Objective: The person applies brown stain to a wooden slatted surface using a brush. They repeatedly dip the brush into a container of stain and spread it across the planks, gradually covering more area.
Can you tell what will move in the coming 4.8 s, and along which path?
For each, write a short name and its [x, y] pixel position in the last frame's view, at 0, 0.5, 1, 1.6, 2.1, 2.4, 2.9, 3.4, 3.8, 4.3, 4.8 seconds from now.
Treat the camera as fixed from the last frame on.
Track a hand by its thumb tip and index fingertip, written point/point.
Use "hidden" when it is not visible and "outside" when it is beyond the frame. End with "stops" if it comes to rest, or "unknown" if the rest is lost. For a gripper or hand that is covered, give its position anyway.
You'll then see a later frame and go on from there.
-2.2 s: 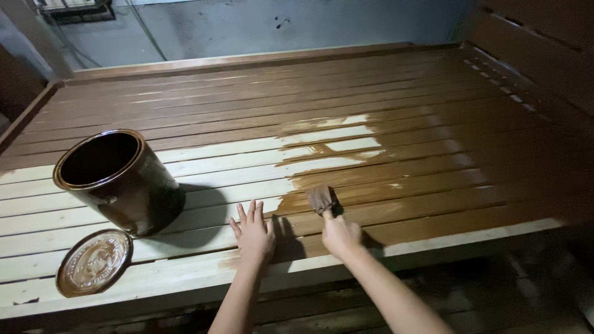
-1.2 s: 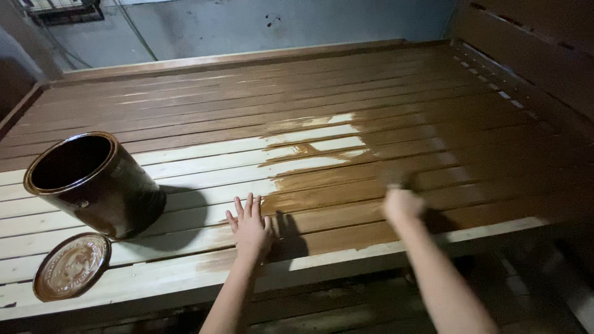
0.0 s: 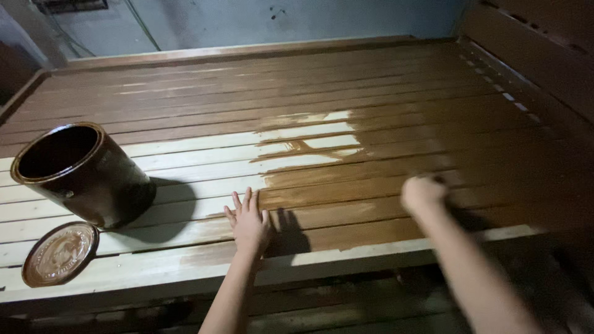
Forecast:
paintbrush with yellow and black handle: [432, 180] [363, 210] [306, 228] [356, 210] [343, 209] [350, 210] [348, 221] [269, 246] [416, 221] [353, 219] [283, 217]
left hand: [265, 211]/[255, 190] [258, 213]/[249, 193] [255, 211]/[247, 191] [243, 213]/[235, 192] [237, 211]/[228, 190] [236, 213]/[227, 193] [242, 212]/[234, 191] [246, 210]/[240, 190] [254, 208]/[248, 188] [246, 204]/[240, 184] [227, 199]/[221, 181]
right hand: [410, 190]/[421, 192] [370, 228]/[374, 226] [318, 242]/[321, 238] [345, 212]/[354, 221] [347, 222]/[351, 219] [343, 218]/[347, 218] [350, 230]/[357, 229] [282, 252]/[284, 244] [424, 226]/[440, 215] [319, 222]/[320, 219] [283, 206]/[286, 201]

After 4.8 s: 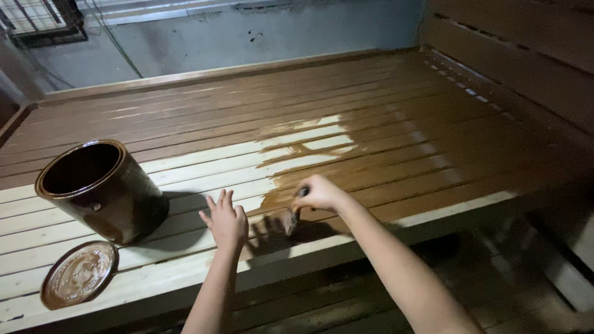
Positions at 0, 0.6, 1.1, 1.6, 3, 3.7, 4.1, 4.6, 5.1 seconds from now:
paintbrush with yellow and black handle: [294, 215] [401, 198] [286, 221] [359, 203] [347, 172] [372, 174] [320, 186] [332, 175] [301, 175]
left hand: [237, 206]/[229, 190] [267, 202]/[260, 186] [237, 209]/[230, 194] [231, 210]/[224, 196] [236, 211]/[230, 198] [245, 204]/[239, 192] [248, 204]/[239, 191] [241, 198]/[232, 186] [246, 200]/[237, 188]
right hand: [294, 205]/[295, 200] [404, 178]/[418, 168] [291, 221]/[293, 213] [366, 179]/[373, 180] [344, 171]/[346, 166] [368, 159]/[378, 159] [322, 187]/[318, 186] [337, 158]/[344, 159] [304, 171]/[302, 170]

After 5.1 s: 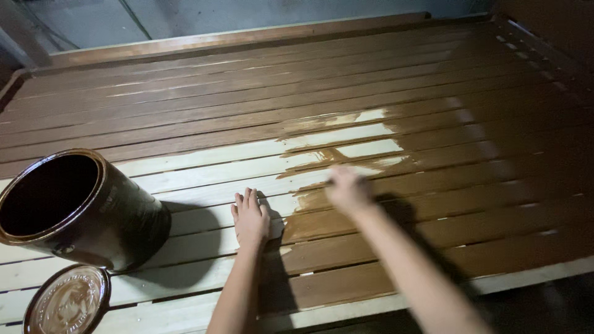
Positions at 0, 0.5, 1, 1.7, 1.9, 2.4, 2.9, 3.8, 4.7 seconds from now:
paintbrush with yellow and black handle: [330, 184] [430, 180] [327, 196] [331, 199] [300, 202] [481, 171] [289, 185] [305, 169] [385, 175]
left hand: [262, 205]/[253, 188] [266, 206]/[258, 190] [267, 205]/[258, 189] [265, 204]/[257, 188] [260, 204]/[254, 189] [264, 206]/[255, 189] [264, 207]/[255, 189] [268, 194]/[258, 177] [272, 191]/[265, 177]
right hand: [334, 179]/[332, 178] [431, 167]/[438, 167] [326, 191]/[331, 192] [334, 196]/[331, 196] [304, 192]/[309, 196] [477, 157]/[486, 152] [285, 182]/[288, 183] [308, 161]/[316, 163] [384, 193]/[387, 188]

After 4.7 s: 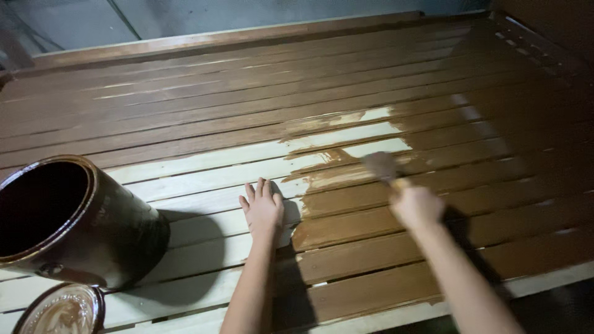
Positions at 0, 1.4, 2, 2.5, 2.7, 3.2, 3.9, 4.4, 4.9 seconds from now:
paintbrush with yellow and black handle: [391, 175] [403, 177] [422, 167] [404, 180] [456, 175] [453, 174] [343, 195] [358, 197] [374, 175]
right hand: [391, 194]/[393, 188] [398, 187]/[408, 198] [420, 181]/[433, 178] [416, 200]/[423, 196] [444, 191]/[456, 186] [441, 188]/[448, 187] [349, 215]/[353, 213] [356, 220]/[361, 212] [369, 193]/[376, 190]

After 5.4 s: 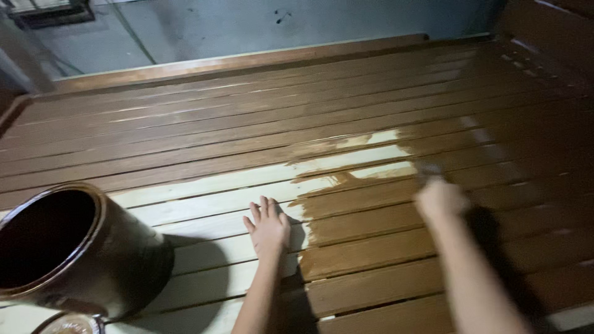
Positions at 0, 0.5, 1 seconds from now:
paintbrush with yellow and black handle: [432, 176] [426, 174] [338, 198]
right hand: [412, 192]/[420, 186] [418, 187]/[420, 180] [339, 214]/[341, 206]

